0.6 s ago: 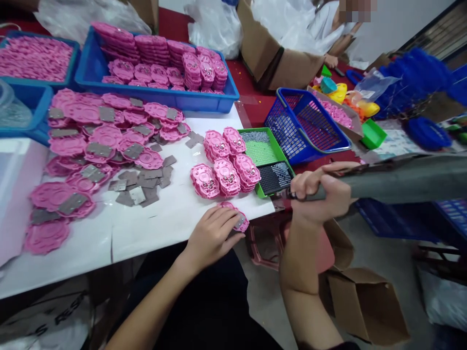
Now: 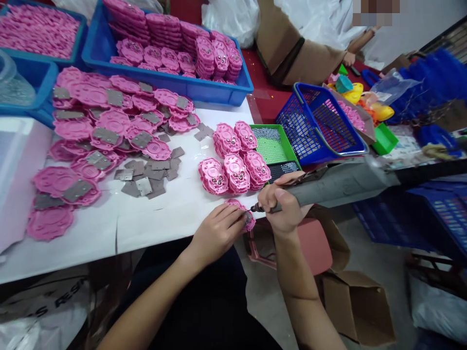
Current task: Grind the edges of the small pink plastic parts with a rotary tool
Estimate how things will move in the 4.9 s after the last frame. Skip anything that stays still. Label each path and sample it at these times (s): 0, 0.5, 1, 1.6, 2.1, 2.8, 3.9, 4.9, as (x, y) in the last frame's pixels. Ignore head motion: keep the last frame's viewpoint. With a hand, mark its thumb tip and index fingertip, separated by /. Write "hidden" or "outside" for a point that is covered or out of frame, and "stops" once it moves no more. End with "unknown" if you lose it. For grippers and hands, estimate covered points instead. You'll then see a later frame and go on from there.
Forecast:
gray electric rotary tool: (332, 187) (313, 178) (310, 182) (406, 164) (377, 156) hidden (314, 194) (404, 166)
pink plastic part with gray plate: (242, 215) (243, 216) (242, 215) (245, 217) (244, 216) (244, 212) (239, 214) (104, 101)
left hand: (246, 226)/(250, 220) (246, 224)/(250, 220) (247, 226)/(249, 222) (248, 226)/(250, 217) (247, 225)/(246, 214) (245, 222)/(248, 210) (245, 222)/(247, 213) (120, 103)/(110, 74)
right hand: (278, 186)/(284, 183) (264, 186)/(269, 182) (260, 195)/(265, 188) (355, 156)/(357, 161) (338, 153)/(339, 155) unknown

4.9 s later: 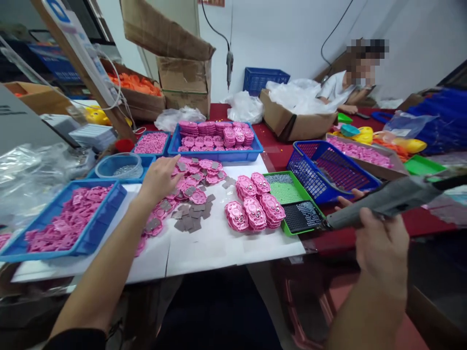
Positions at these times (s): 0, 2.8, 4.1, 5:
gray electric rotary tool: (387, 201) (372, 261) (401, 250) (397, 250)
small gray metal plate: hidden (188, 226) (219, 260) hidden
left hand: (183, 172)/(181, 159) (190, 224)/(192, 222) (229, 252)/(227, 252) (257, 257)/(262, 251)
right hand: (358, 210)/(369, 201) (370, 246)/(393, 225) (364, 243)/(382, 224) (362, 239)/(378, 228)

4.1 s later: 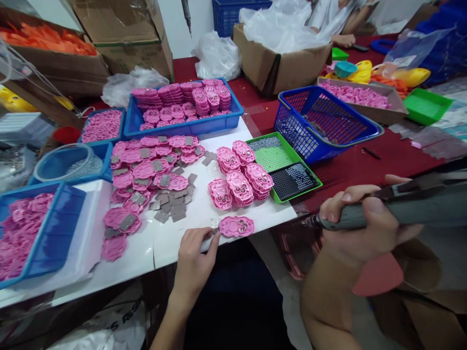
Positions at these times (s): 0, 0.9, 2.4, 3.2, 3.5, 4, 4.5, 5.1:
gray electric rotary tool: (409, 207) (404, 208) (383, 139) (416, 179) (362, 196) (352, 197) (343, 197) (393, 145)
pink plastic part: (236, 227) (245, 226) (266, 224) (266, 225) (267, 224) (267, 224) (267, 224) (263, 226)
small gray metal plate: (207, 243) hidden (268, 223) stops
left hand: (217, 234)/(215, 233) (246, 232)/(251, 226) (264, 231)/(273, 222) (265, 232)/(270, 225) (266, 232)/(272, 225) (266, 231)/(272, 225) (266, 230)/(270, 224) (262, 232)/(271, 227)
right hand: (362, 204)/(386, 179) (359, 201)/(380, 185) (337, 141)/(348, 143) (350, 182)/(367, 168) (309, 199)/(322, 187) unknown

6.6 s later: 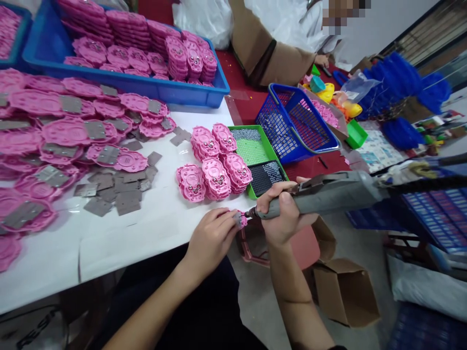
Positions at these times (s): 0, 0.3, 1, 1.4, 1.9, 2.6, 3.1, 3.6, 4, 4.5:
gray electric rotary tool: (321, 196) (313, 190) (302, 189) (370, 187) (365, 162) (357, 161) (353, 159) (369, 196) (317, 193) hidden
left hand: (238, 225)/(240, 222) (238, 225)/(241, 219) (237, 224)/(238, 222) (238, 226)/(240, 221) (234, 227)/(243, 217) (235, 227)/(241, 220) (236, 228)/(242, 220) (237, 226)/(235, 206) stops
right hand: (282, 190)/(296, 181) (268, 189)/(278, 182) (259, 192)/(261, 181) (316, 177)/(324, 171) (335, 150)/(328, 160) (330, 152)/(330, 160) (328, 149)/(329, 160) (328, 182)/(333, 175) (274, 187)/(288, 177) unknown

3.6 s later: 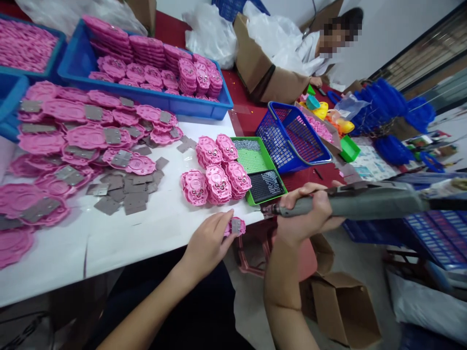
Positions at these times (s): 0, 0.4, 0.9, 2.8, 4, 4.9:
gray electric rotary tool: (354, 203) (309, 199) hidden (368, 206) (312, 222) (335, 221)
left hand: (236, 230)/(235, 211) (235, 229)/(237, 210) (236, 229)/(237, 210) (240, 233)/(238, 217) (240, 234)/(239, 221) (238, 233)/(239, 222)
right hand: (319, 190)/(324, 184) (271, 192)/(284, 184) unknown

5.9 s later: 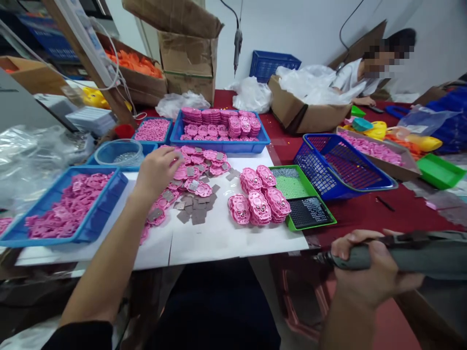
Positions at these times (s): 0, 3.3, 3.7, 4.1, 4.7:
gray electric rotary tool: (412, 257) (386, 255) (389, 258) (395, 257) (429, 244)
left hand: (183, 159)/(180, 162) (202, 238)/(213, 238) (210, 244)/(226, 238) (244, 243)/(254, 244) (241, 238)/(247, 236)
right hand: (369, 243)/(384, 232) (369, 245)/(378, 234) (371, 252)/(383, 236) (365, 245)/(375, 235) (374, 230)/(383, 222)

